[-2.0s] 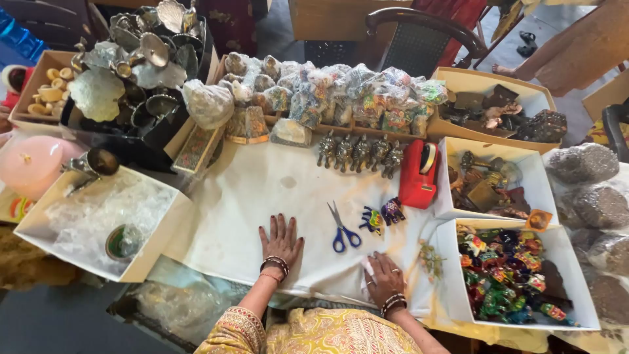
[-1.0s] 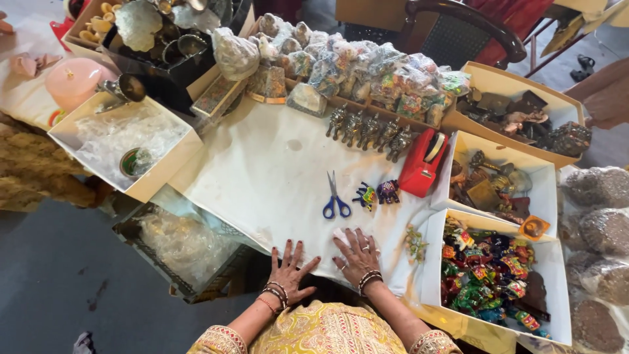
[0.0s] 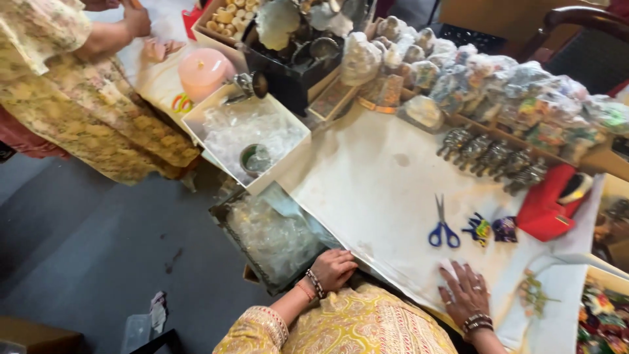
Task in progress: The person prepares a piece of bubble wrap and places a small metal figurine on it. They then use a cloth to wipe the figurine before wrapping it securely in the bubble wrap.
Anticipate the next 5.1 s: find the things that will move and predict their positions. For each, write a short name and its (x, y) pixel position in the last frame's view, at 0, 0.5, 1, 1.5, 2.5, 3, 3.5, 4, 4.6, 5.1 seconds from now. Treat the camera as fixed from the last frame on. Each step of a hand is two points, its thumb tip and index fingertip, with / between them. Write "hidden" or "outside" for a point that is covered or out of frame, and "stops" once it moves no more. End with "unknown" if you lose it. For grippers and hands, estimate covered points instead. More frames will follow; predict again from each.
pale pink cloth: (447, 267) (448, 273) (450, 278) (450, 276) (464, 274) (458, 278) (457, 276) (472, 263) (390, 249) (413, 262)
bubble wrap sheet: hidden hidden hidden hidden hidden hidden hidden (288, 262) (336, 229) (360, 253)
left hand: (352, 270)/(354, 264) (290, 196)/(290, 191) (364, 234)/(366, 209) (360, 239)/(364, 217) (316, 254)/(311, 244) (328, 264)/(318, 245) (277, 225)/(280, 224) (272, 254)/(277, 247) (374, 265)/(386, 248) (366, 234)/(368, 220)
right hand: (441, 288)/(443, 267) (442, 292)/(444, 271) (440, 298)/(443, 277) (440, 294)/(443, 274) (451, 294)/(456, 271) (447, 297)/(452, 275) (446, 295)/(452, 274) (470, 278)/(469, 263) (379, 251)/(375, 238) (404, 256)/(401, 243)

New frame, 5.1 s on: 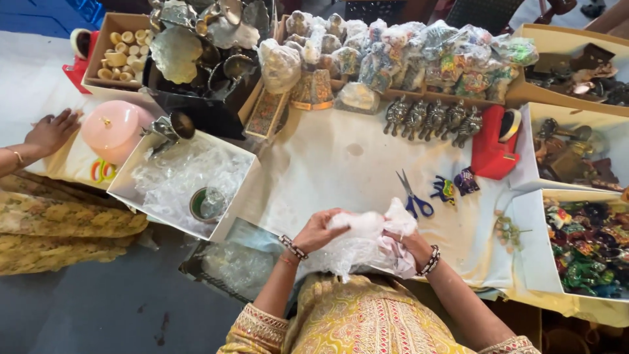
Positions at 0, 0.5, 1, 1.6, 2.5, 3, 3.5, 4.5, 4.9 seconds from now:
pale pink cloth: (399, 234) (417, 221) (418, 227) (411, 239) (448, 230) (449, 222) (449, 222) (458, 212) (483, 220)
bubble wrap sheet: (349, 246) (366, 233) (361, 236) (344, 221) (338, 201) (338, 201) (337, 204) (343, 206) (383, 197)
left hand: (349, 227)/(345, 212) (291, 196)/(306, 190) (282, 213)/(285, 201) (337, 223)/(342, 216) (340, 211)/(335, 205) (340, 210)/(336, 205) (339, 208)/(335, 202) (345, 211)/(343, 204) (370, 203)/(369, 193)
right hand: (390, 232)/(383, 221) (415, 222)/(412, 212) (415, 220)/(410, 210) (414, 228)/(412, 222) (455, 244)/(456, 223) (461, 186)/(464, 178) (441, 192)/(452, 177) (447, 222)/(458, 205) (389, 216)/(393, 190)

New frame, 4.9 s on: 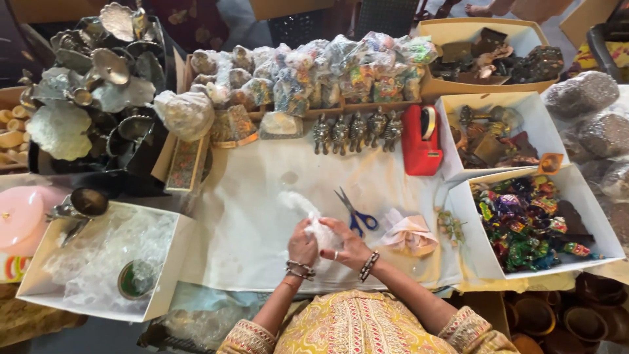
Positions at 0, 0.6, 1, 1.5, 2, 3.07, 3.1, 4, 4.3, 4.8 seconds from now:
bubble wrap sheet: (316, 226) (333, 248) (365, 225) (328, 257) (334, 247) (337, 236) (337, 236) (328, 218) (326, 228) (346, 245)
bubble wrap scrap: hidden hidden (274, 226) (299, 218) (308, 215) (159, 199) (158, 198) (156, 203) stops
left hand: (310, 232)/(307, 221) (328, 243)/(324, 225) (276, 223)/(269, 211) (320, 252)/(322, 233) (331, 235)/(322, 221) (203, 208)/(189, 202) (205, 209)/(190, 198) (323, 234)/(322, 221) (320, 227)/(320, 220) (310, 220)/(314, 215)
right hand: (321, 252)/(320, 222) (344, 223)/(337, 218) (378, 212)/(376, 208) (339, 221)/(333, 223) (337, 230)/(343, 215) (359, 229)/(362, 221) (359, 229)/(362, 221) (343, 223)/(344, 207) (342, 226)/(336, 219) (363, 220)/(361, 213)

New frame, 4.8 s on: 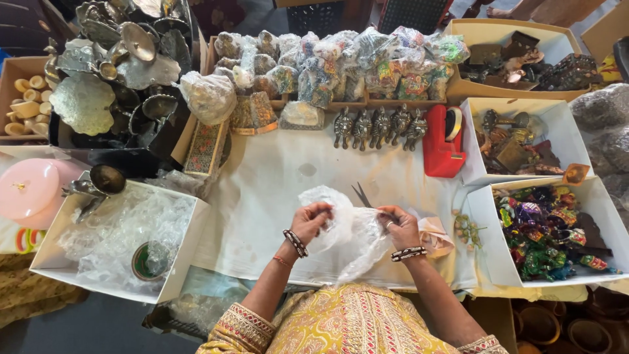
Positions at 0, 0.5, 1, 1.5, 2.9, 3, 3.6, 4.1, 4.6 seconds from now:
bubble wrap sheet: (362, 241) (360, 241) (356, 248) (364, 247) (362, 246) (358, 246) (342, 221) (347, 215) (318, 189)
crumpled bubble wrap scrap: (324, 205) (325, 205) (281, 201) (167, 167) (178, 180) stops
left hand: (327, 213)/(332, 209) (322, 206)/(326, 203) (267, 189)/(273, 187) (188, 169)/(172, 155) (213, 180)/(207, 180) (262, 194)/(259, 187) (340, 226)/(342, 217) (325, 210)/(324, 211) (337, 204)/(339, 191)
right hand: (380, 216)/(378, 210) (375, 216)/(373, 213) (370, 234)/(367, 230) (379, 236)/(379, 231) (377, 240)/(375, 237) (374, 238)/(372, 235) (365, 226)/(362, 209) (385, 215)/(385, 211) (362, 222)/(360, 209)

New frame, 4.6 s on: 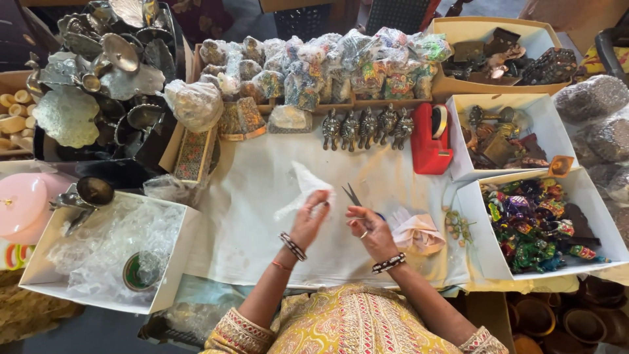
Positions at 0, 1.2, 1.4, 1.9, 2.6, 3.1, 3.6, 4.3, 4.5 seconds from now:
bubble wrap sheet: (307, 192) (342, 232) (351, 238) (326, 223) (336, 233) (338, 233) (325, 220) (316, 238) (317, 236)
left hand: (327, 206)/(328, 193) (317, 203)/(317, 203) (337, 219)/(331, 213) (268, 190)/(269, 194) (340, 216)/(335, 207) (338, 226)/(336, 203) (307, 198)/(308, 200) (299, 218)/(295, 220) (298, 219)/(294, 221)
right hand: (352, 223)/(350, 210) (370, 208)/(360, 215) (366, 210)/(356, 214) (382, 211)/(373, 215) (362, 211)/(359, 201) (374, 207)/(372, 207) (361, 221)/(370, 195) (364, 222)/(371, 204) (356, 220)/(355, 201)

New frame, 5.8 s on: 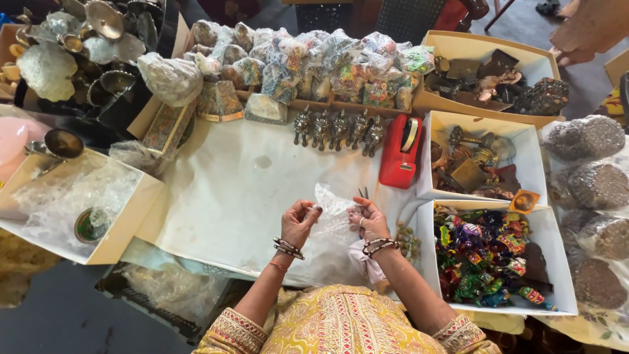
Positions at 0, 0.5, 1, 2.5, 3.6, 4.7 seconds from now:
bubble wrap sheet: (332, 224) (337, 229) (310, 234) (277, 227) (258, 221) (262, 227)
left hand: (319, 210)/(316, 208) (312, 207)/(314, 209) (308, 209)/(311, 203) (288, 211)/(289, 213) (271, 195)/(271, 191) (272, 197)/(275, 199)
right hand: (352, 216)/(355, 199) (363, 218)/(368, 201) (319, 213)/(322, 207) (302, 213)/(304, 208) (285, 205)/(287, 197) (277, 207)/(284, 201)

